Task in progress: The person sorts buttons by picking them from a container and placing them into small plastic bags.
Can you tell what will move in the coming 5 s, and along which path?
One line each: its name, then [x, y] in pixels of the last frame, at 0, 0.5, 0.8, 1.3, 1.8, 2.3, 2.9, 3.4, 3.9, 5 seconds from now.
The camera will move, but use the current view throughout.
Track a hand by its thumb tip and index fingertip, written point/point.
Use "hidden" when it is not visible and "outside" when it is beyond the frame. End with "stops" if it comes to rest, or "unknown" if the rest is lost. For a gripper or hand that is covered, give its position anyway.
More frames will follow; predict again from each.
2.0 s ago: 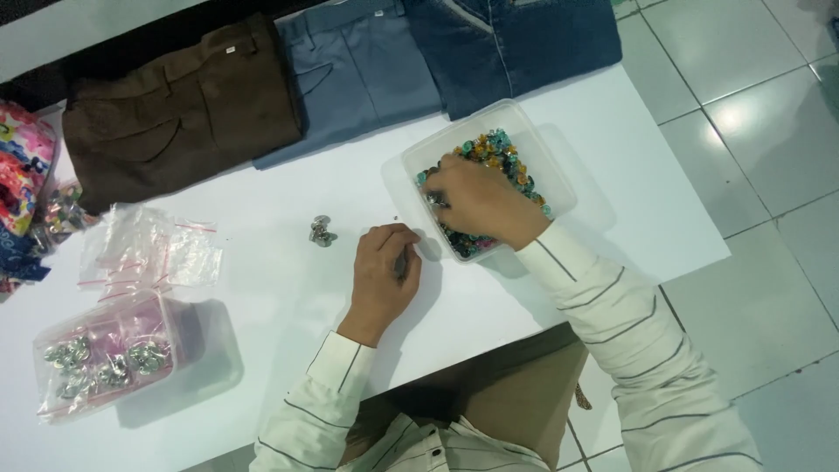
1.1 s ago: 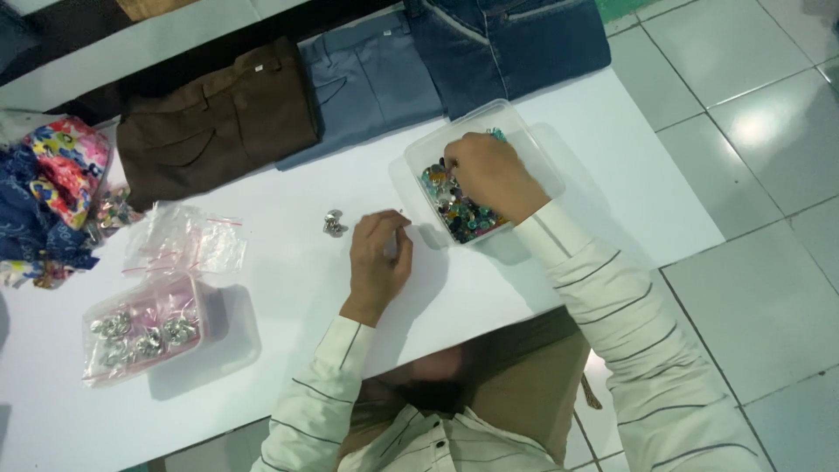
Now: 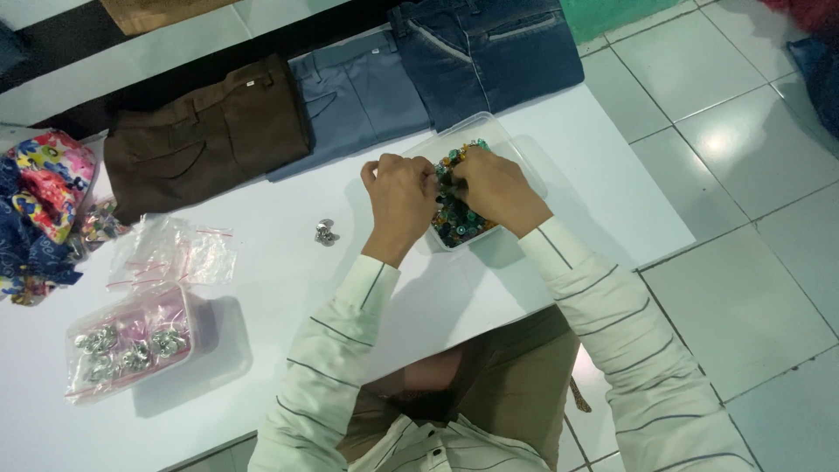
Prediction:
silver button: hidden hidden hidden [413, 181] [321, 259] [317, 255] hidden hidden hidden hidden
silver button: hidden hidden [443, 172] [417, 177] [326, 256] [325, 255] [326, 257] [324, 260] hidden hidden
left hand: [426, 180]/[431, 177] [424, 178]/[428, 175] [430, 180]/[434, 175] [408, 187]/[410, 180] [315, 270]/[316, 263] [317, 266]/[313, 253] [315, 266]/[310, 244] [311, 272]/[304, 253] [258, 290]/[243, 271] [226, 264]/[201, 241]
right hand: [466, 189]/[458, 182] [464, 171]/[457, 167] [458, 175]/[453, 169] [426, 180]/[420, 177] [333, 254]/[328, 254] [328, 250]/[323, 243] [332, 249]/[323, 236] [334, 253]/[325, 236] [281, 279]/[272, 269] [208, 236]/[207, 229]

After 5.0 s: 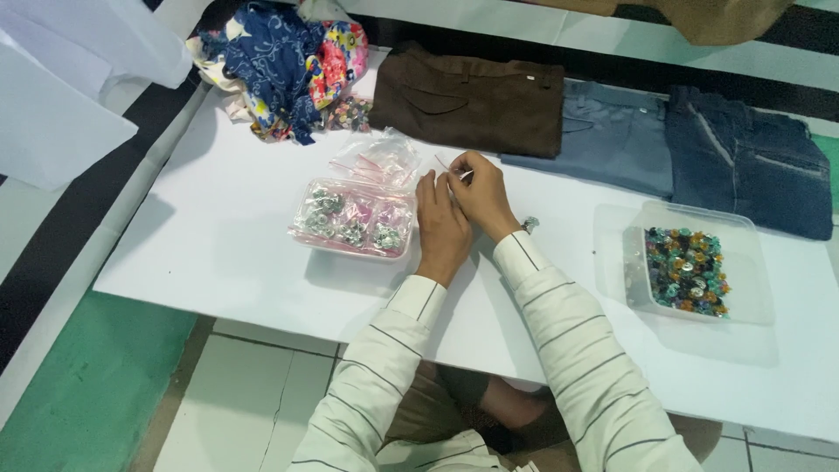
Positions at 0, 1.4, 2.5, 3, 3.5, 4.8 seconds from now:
small clear zip bag: [443, 168] [553, 161] [559, 169] [554, 170] [539, 170] [553, 183]
left hand: [450, 205]/[447, 175] [558, 190]/[549, 202] [541, 189]/[542, 184] [545, 193]/[545, 191] [544, 185]/[539, 183] [559, 211]/[566, 166]
right hand: [450, 175]/[453, 168] [563, 187]/[560, 176] [551, 199]/[551, 183] [540, 202]/[544, 194] [555, 193]/[551, 186] [557, 187]/[556, 191]

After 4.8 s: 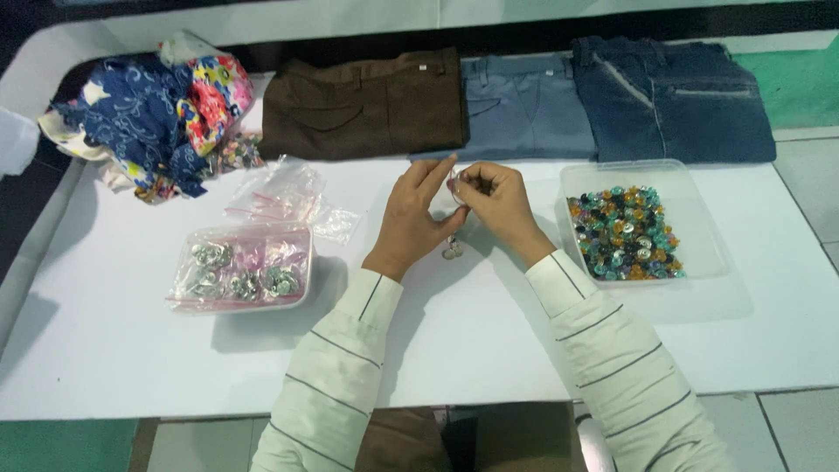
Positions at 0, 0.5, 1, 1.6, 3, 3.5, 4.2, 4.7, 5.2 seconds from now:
small clear zip bag: [448, 181] [446, 185] [442, 183] [420, 185] [430, 188] [423, 188] [426, 187] [440, 192] [427, 185]
silver button: hidden hidden hidden hidden hidden hidden [454, 217] [453, 173] [428, 176]
left hand: [465, 209]/[455, 160] [456, 205]/[449, 166] [457, 199]/[444, 161] [442, 194]/[421, 158] [454, 199]/[433, 167] [446, 193]/[425, 162] [447, 194]/[426, 163] [461, 206]/[443, 173] [451, 194]/[426, 164]
right hand: [454, 184]/[454, 188] [458, 179]/[454, 185] [470, 169]/[455, 181] [456, 227]/[445, 223] [469, 166]/[459, 164] [436, 238]/[447, 225] [449, 222]/[445, 222] [460, 173]/[456, 173] [464, 175]/[459, 177]

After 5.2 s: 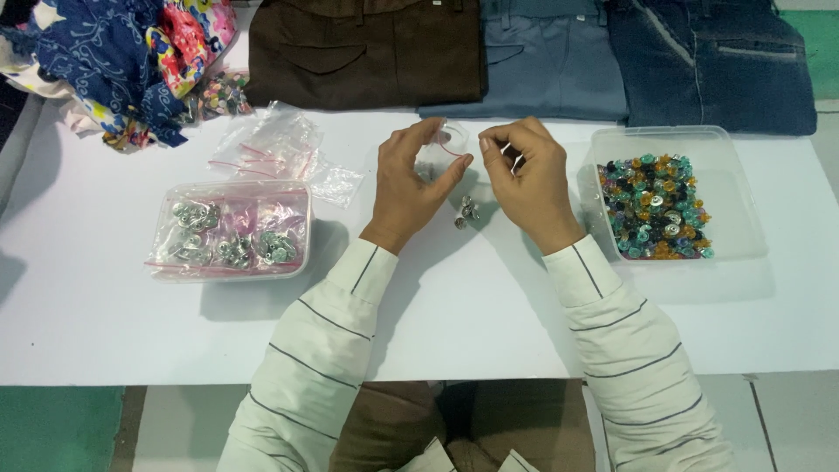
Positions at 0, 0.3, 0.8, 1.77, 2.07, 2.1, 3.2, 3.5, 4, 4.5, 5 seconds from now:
small clear zip bag: [443, 147] [443, 147] [444, 147] [458, 161] [450, 154] [448, 153] [454, 157] [457, 160] [456, 165] [463, 180] [457, 183]
silver button: [468, 203] [468, 203] [469, 202] [477, 144] [443, 170] [441, 167] hidden hidden hidden hidden hidden
silver button: [460, 222] [460, 222] [460, 222] [460, 222] [460, 222] [460, 222] [490, 141] [469, 143] hidden hidden hidden
left hand: [469, 158]/[443, 122] [467, 155]/[442, 121] [470, 158]/[444, 124] [483, 175]/[464, 134] [477, 164]/[453, 126] [476, 161]/[450, 124] [476, 168]/[455, 129] [483, 174]/[464, 133] [481, 174]/[458, 123] [445, 162]/[443, 156] [441, 166]/[440, 162]
right hand: [488, 137]/[481, 139] [472, 215]/[463, 189] [481, 210]/[471, 199] [482, 147]/[472, 137] [491, 139]/[482, 135] [491, 140]/[482, 138] [485, 140]/[488, 134] [479, 144]/[475, 140] [472, 158]/[468, 158] [486, 149]/[481, 139] [467, 181]/[467, 178]

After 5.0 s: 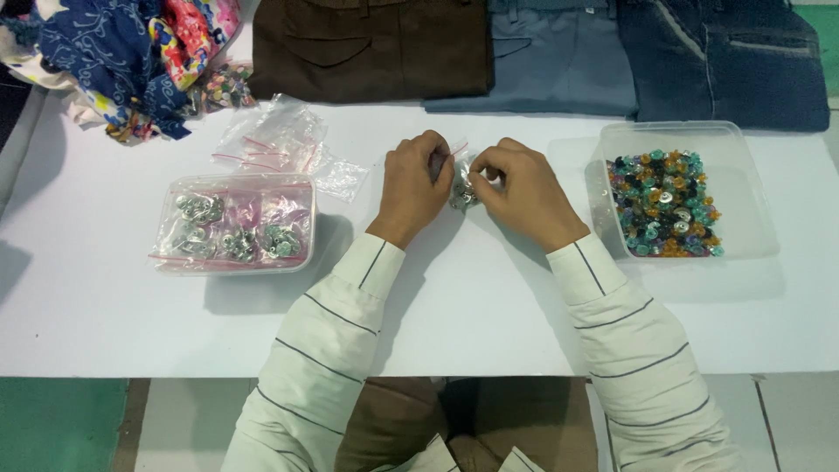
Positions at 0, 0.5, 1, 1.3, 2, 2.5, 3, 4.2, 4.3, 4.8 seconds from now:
small clear zip bag: [463, 178] [458, 160] [467, 158] [467, 150] [432, 149] [227, 191] [220, 229] [262, 212] stops
left hand: [447, 162]/[446, 158] [443, 152]/[438, 147] [438, 159]/[427, 163] [436, 162]/[428, 147] [416, 234]/[414, 189] [244, 285]/[229, 251] [256, 285]/[243, 269] [458, 248]/[455, 223] [477, 246]/[481, 216] [613, 188]/[658, 159]
right hand: [474, 176]/[473, 174] [458, 176]/[465, 145] [473, 156]/[479, 157] [478, 148]/[489, 128] [434, 150]/[439, 129] [236, 195]/[223, 180] [232, 229]/[232, 222] [488, 220]/[483, 215] [500, 228]/[500, 236] [693, 177]/[681, 171]

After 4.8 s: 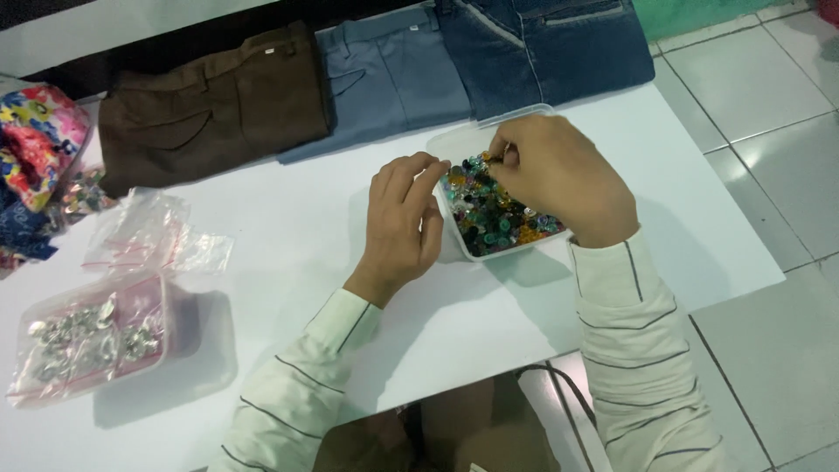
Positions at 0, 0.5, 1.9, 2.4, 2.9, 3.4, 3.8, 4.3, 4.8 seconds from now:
left hand: [426, 199]/[451, 163] [411, 202]/[437, 169] [411, 201]/[431, 177] [410, 200]/[429, 181] [408, 200]/[430, 182] [410, 198]/[430, 184] [407, 200]/[429, 186] [405, 201]/[427, 189] [465, 163]/[472, 138]
right hand: [502, 167]/[497, 162] [478, 189]/[469, 173] [478, 187]/[469, 180] [478, 180]/[470, 176] [475, 184]/[455, 169] [471, 186]/[466, 204] [473, 175]/[462, 180] [466, 187]/[460, 179] [474, 149]/[465, 148]

